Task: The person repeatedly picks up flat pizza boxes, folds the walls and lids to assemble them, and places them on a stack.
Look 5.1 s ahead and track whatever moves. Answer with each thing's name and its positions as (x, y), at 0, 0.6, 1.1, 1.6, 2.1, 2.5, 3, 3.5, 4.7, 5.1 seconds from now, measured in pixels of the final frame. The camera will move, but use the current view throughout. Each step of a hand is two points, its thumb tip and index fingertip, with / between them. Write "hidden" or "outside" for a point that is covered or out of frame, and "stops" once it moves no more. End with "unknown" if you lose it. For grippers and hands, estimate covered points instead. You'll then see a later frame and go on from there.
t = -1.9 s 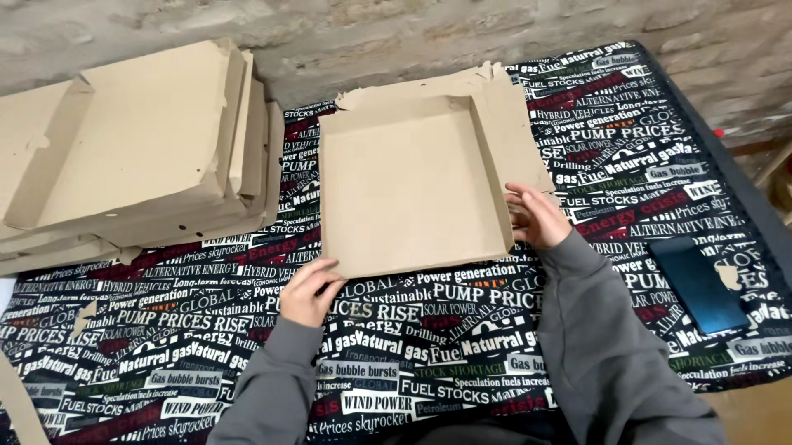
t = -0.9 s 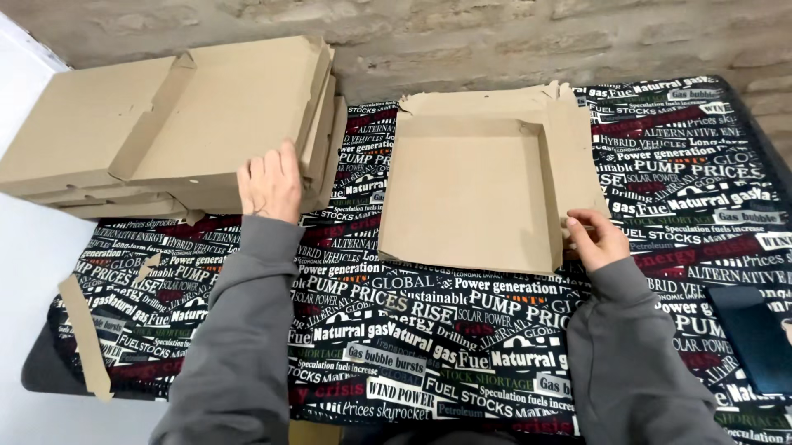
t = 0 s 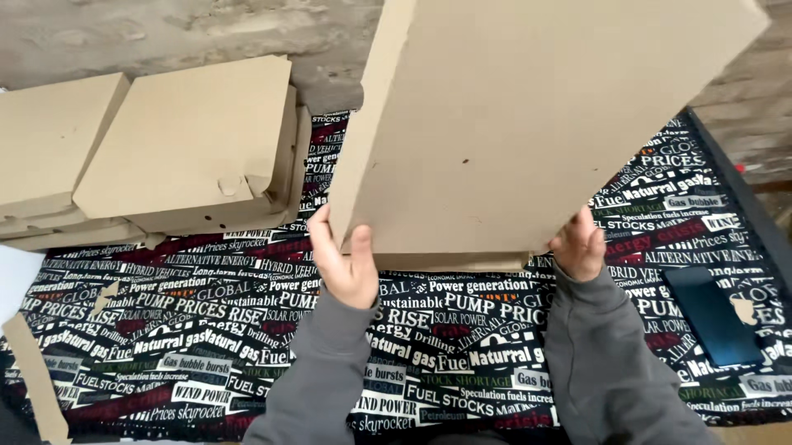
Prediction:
cardboard pizza box lid: (507, 111) (451, 180) (445, 195) (438, 188) (439, 189) (413, 204) (405, 259) (399, 266) (432, 198) (440, 184)
left hand: (361, 231)/(341, 205) (367, 253)/(355, 259) (366, 255)/(361, 268) (370, 255)/(355, 254) (370, 256)/(355, 246) (333, 247)/(331, 233) (297, 226)/(297, 222) (276, 234)/(283, 235) (366, 266)/(358, 234) (359, 263)/(352, 229)
right hand: (602, 231)/(568, 189) (523, 218)/(533, 214) (514, 222)/(524, 225) (518, 225)/(531, 225) (518, 224)/(533, 218) (517, 232)/(515, 218) (499, 252)/(494, 242) (494, 254)/(491, 244) (525, 221)/(519, 213) (535, 210)/(523, 201)

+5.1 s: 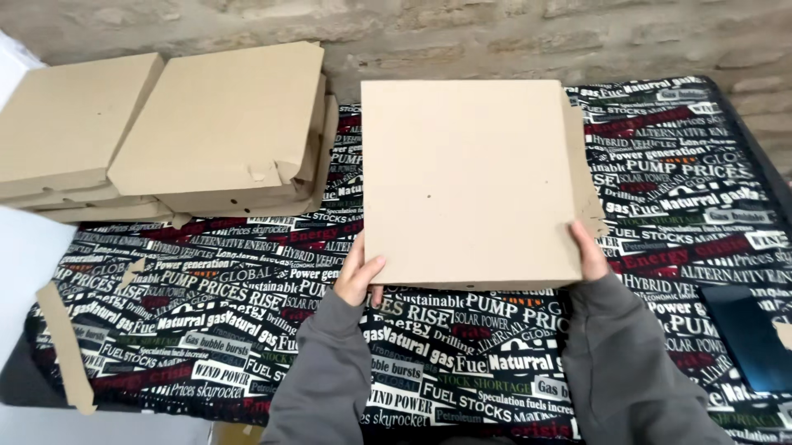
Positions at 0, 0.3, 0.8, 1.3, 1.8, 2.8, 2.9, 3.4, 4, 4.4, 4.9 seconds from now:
cardboard pizza box lid: (470, 180) (399, 127) (40, 148) (12, 130) (67, 121) stops
cardboard pizza box lid: (484, 171) (484, 171) (484, 171) (484, 171) (484, 171) (472, 179) stops
left hand: (381, 255)/(375, 221) (320, 238)/(309, 206) (78, 199)/(89, 205) (79, 184)/(24, 192) (232, 167)/(206, 155) (410, 247)/(408, 243) (410, 244)/(407, 239) (406, 241)/(399, 226) (429, 274)/(438, 281) (399, 261)/(402, 258) (390, 255)/(390, 250)
right hand: (565, 214)/(552, 203) (583, 217)/(555, 219) (540, 240)/(524, 231) (534, 244)/(520, 235) (523, 251)/(522, 230) (533, 238)/(533, 236) (529, 239)/(530, 236) (530, 240)/(532, 236) (530, 241)/(533, 236) (530, 240)/(533, 235) (534, 238)/(539, 233)

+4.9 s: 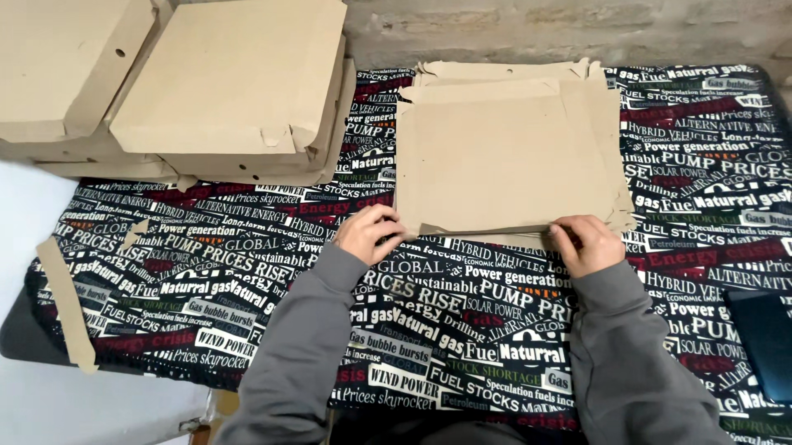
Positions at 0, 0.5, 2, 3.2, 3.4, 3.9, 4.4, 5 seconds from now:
cardboard pizza box lid: (490, 158) (497, 156) (503, 169) (460, 165) (463, 162) (468, 162) (475, 151) (263, 82)
left hand: (401, 234)/(402, 230) (426, 225)/(428, 223) (423, 221)/(429, 196) (356, 234)/(357, 225) (372, 226)/(371, 220) (395, 233)/(385, 204) (393, 227)/(388, 227) (191, 187)/(176, 174)
right hand: (552, 227)/(557, 222) (551, 227)/(553, 223) (592, 215)/(659, 183) (547, 232)/(553, 228) (547, 231)/(552, 228) (552, 230)/(555, 226) (603, 215)/(605, 194) (568, 223)/(578, 203)

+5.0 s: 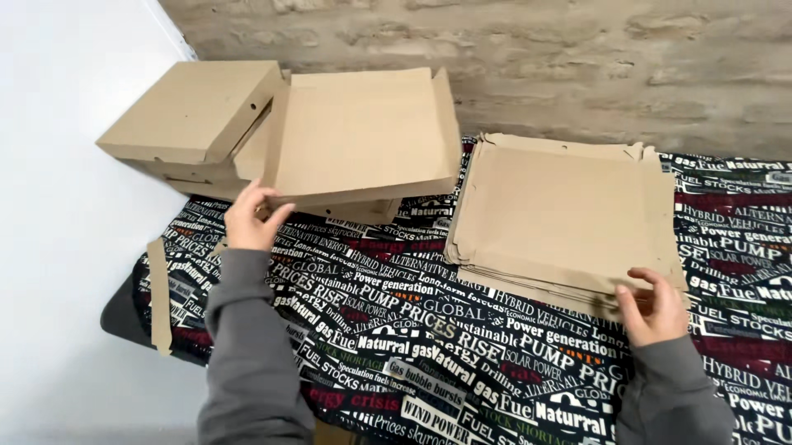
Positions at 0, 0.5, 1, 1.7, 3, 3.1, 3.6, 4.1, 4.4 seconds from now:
cardboard pizza box lid: (359, 136) (328, 125) stops
cardboard pizza box base: (567, 213) (567, 213) (569, 213) (569, 219) (552, 223) (533, 217) (498, 212) (508, 222) (514, 221)
left hand: (290, 209)/(282, 198) (320, 195)/(318, 185) (469, 254)/(463, 249) (476, 266)/(480, 265) (458, 258)/(459, 254) (429, 244)/(430, 242) (538, 322)/(549, 298) (552, 317)/(547, 313) (549, 315)/(536, 318)
right hand: (621, 289)/(632, 272) (605, 292)/(615, 277) (605, 296)/(609, 284) (605, 291)/(606, 286) (614, 291)/(623, 267) (639, 294)/(638, 269) (568, 300)/(563, 289) (563, 300)/(564, 299) (561, 305)/(563, 296)

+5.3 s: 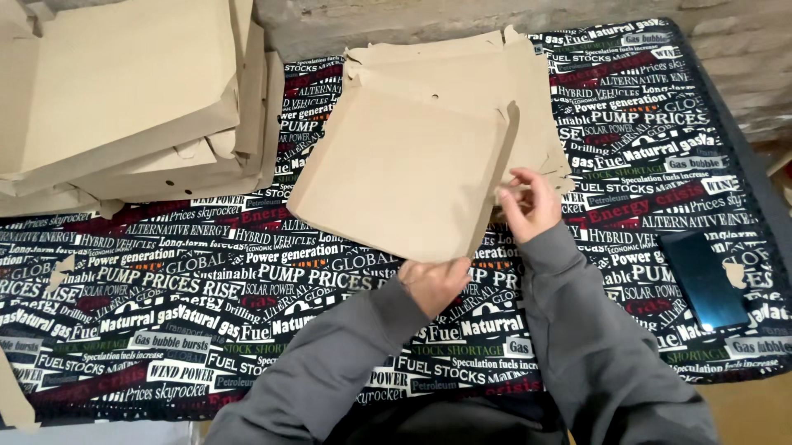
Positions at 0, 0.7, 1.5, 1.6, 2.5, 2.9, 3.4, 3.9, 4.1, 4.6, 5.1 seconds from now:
cardboard pizza box base: (403, 173) (427, 258) (429, 260) (429, 262) (426, 265) (429, 266) (425, 265) stops
left hand: (468, 272)/(463, 271) (418, 312)/(432, 255) (335, 186)/(337, 172) (338, 186)/(340, 173) (335, 185)/(340, 169) (336, 185)/(340, 170) (336, 184)/(340, 169) (338, 186)/(342, 173) (330, 176)/(334, 163) (344, 160)/(348, 145) (349, 164)/(354, 148)
right hand: (500, 190)/(509, 171) (531, 189)/(532, 182) (557, 171)/(554, 164) (552, 164)/(546, 156) (530, 177)/(511, 174) (558, 169)/(529, 168) (542, 174)/(521, 163) (522, 183)/(515, 169) (524, 179)/(513, 174) stops

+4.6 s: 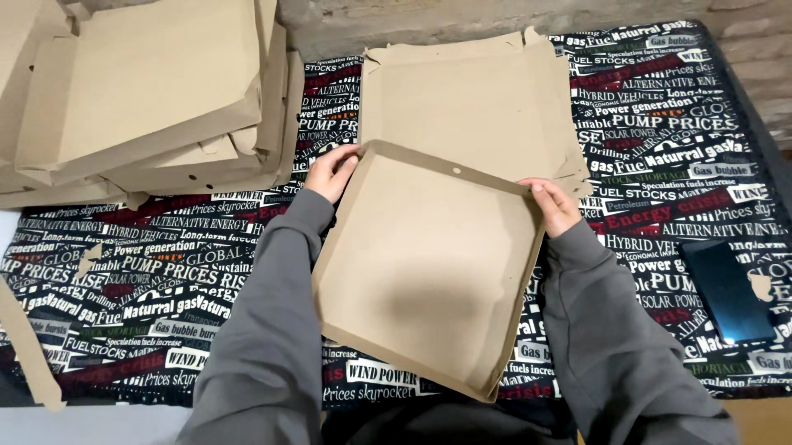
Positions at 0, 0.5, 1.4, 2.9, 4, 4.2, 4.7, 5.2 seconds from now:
cardboard pizza box lid: (148, 82) (148, 82) (148, 82) (148, 82) (148, 82) (151, 80) (161, 60) (456, 131)
cardboard pizza box base: (429, 267) (431, 266) (433, 266) (430, 264) (435, 203) (435, 206) (439, 237) hidden
left hand: (357, 158)/(361, 144) (362, 163)/(368, 147) (365, 167)/(374, 145) (364, 205)/(352, 177) (270, 72)/(257, 34) (265, 82)/(261, 45) (135, 183)/outside (310, 242)/(274, 202)
right hand: (535, 182)/(521, 178) (534, 181)/(522, 176) (531, 184)/(520, 178) (552, 174)/(539, 168) (521, 202)/(528, 203) (524, 195)/(530, 199) (565, 176)/(573, 164) (603, 272)/(585, 215)

